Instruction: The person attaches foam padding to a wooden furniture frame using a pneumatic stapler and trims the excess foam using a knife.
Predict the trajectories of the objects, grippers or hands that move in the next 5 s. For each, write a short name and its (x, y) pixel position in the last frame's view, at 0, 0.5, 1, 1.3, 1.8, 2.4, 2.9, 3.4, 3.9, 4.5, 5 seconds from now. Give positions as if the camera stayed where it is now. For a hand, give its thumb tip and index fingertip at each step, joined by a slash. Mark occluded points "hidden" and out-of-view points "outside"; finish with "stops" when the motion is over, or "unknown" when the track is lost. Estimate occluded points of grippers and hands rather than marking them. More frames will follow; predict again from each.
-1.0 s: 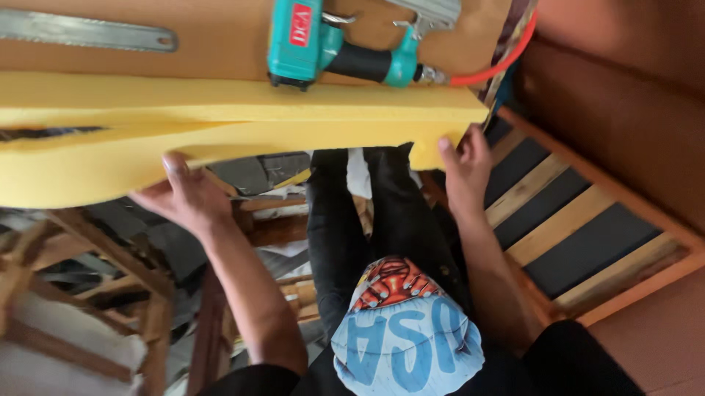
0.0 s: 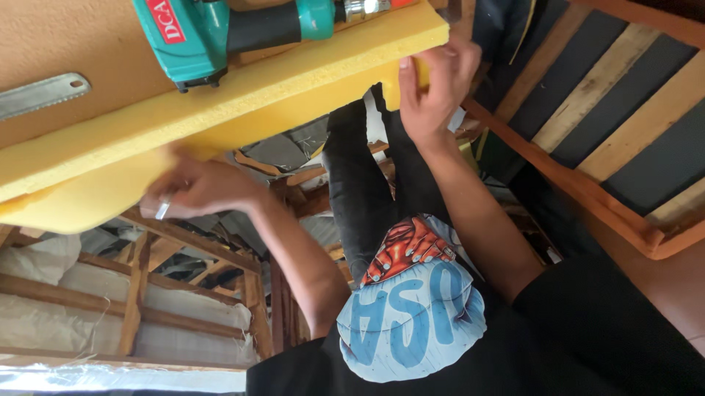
yellow foam strip: (209, 143) (198, 148) (169, 152) (166, 146) (172, 142) (160, 141) (157, 137) (161, 143) (118, 163) (150, 163) (170, 157)
teal pneumatic stapler with orange hose: (220, 27) (220, 27) (188, 20) (494, 62) (426, 117) (358, 122) (331, 142) (297, 166) (186, 224) (159, 251) (388, 240)
left hand: (169, 144)/(180, 164) (340, 106)/(314, 78) (330, 100)/(295, 76) (321, 94)/(289, 70) (316, 92)/(282, 67) (309, 94)/(275, 65) (304, 95)/(273, 65) (296, 109)/(275, 77) (113, 155)/(100, 137) (198, 173)/(146, 149) (216, 160)/(173, 138)
right hand: (409, 53)/(422, 41) (428, 54)/(434, 50) (271, 41)/outside (448, 109)/(484, 79) (432, 128)/(428, 114) (382, 122)/(382, 114) (371, 131)/(371, 120) (356, 150)/(362, 127) (281, 200)/(281, 170) (275, 203)/(276, 175) (512, 196)/(536, 175)

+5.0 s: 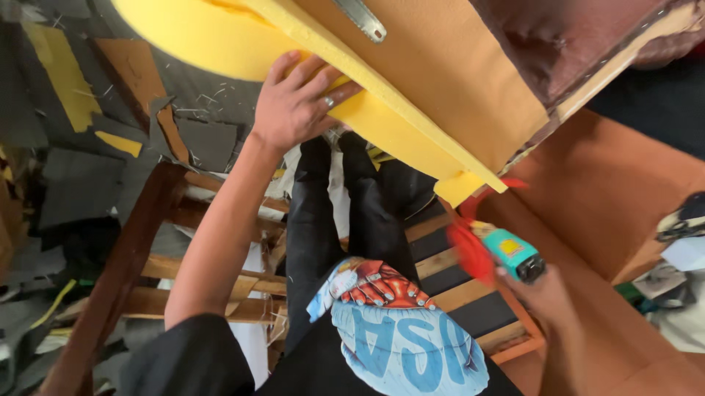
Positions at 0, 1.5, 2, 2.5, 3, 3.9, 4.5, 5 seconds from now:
yellow foam strip: (314, 82) (320, 128) (286, 71) (300, 67) (268, 73) (298, 53) (295, 63) (301, 68)
teal pneumatic stapler with orange hose: (507, 251) (464, 263) stops
left hand: (340, 118)/(359, 82) (270, 130)/(259, 113) (272, 78)/(269, 70) (272, 42)/(271, 38) outside outside outside outside
right hand: (496, 269)/(504, 264) (358, 173)/(367, 146) (403, 158)/(415, 137) (369, 140)/(373, 110) (368, 129)/(363, 96) (360, 123)/(344, 94) (337, 124)/(325, 76) (437, 79)/(438, 66)

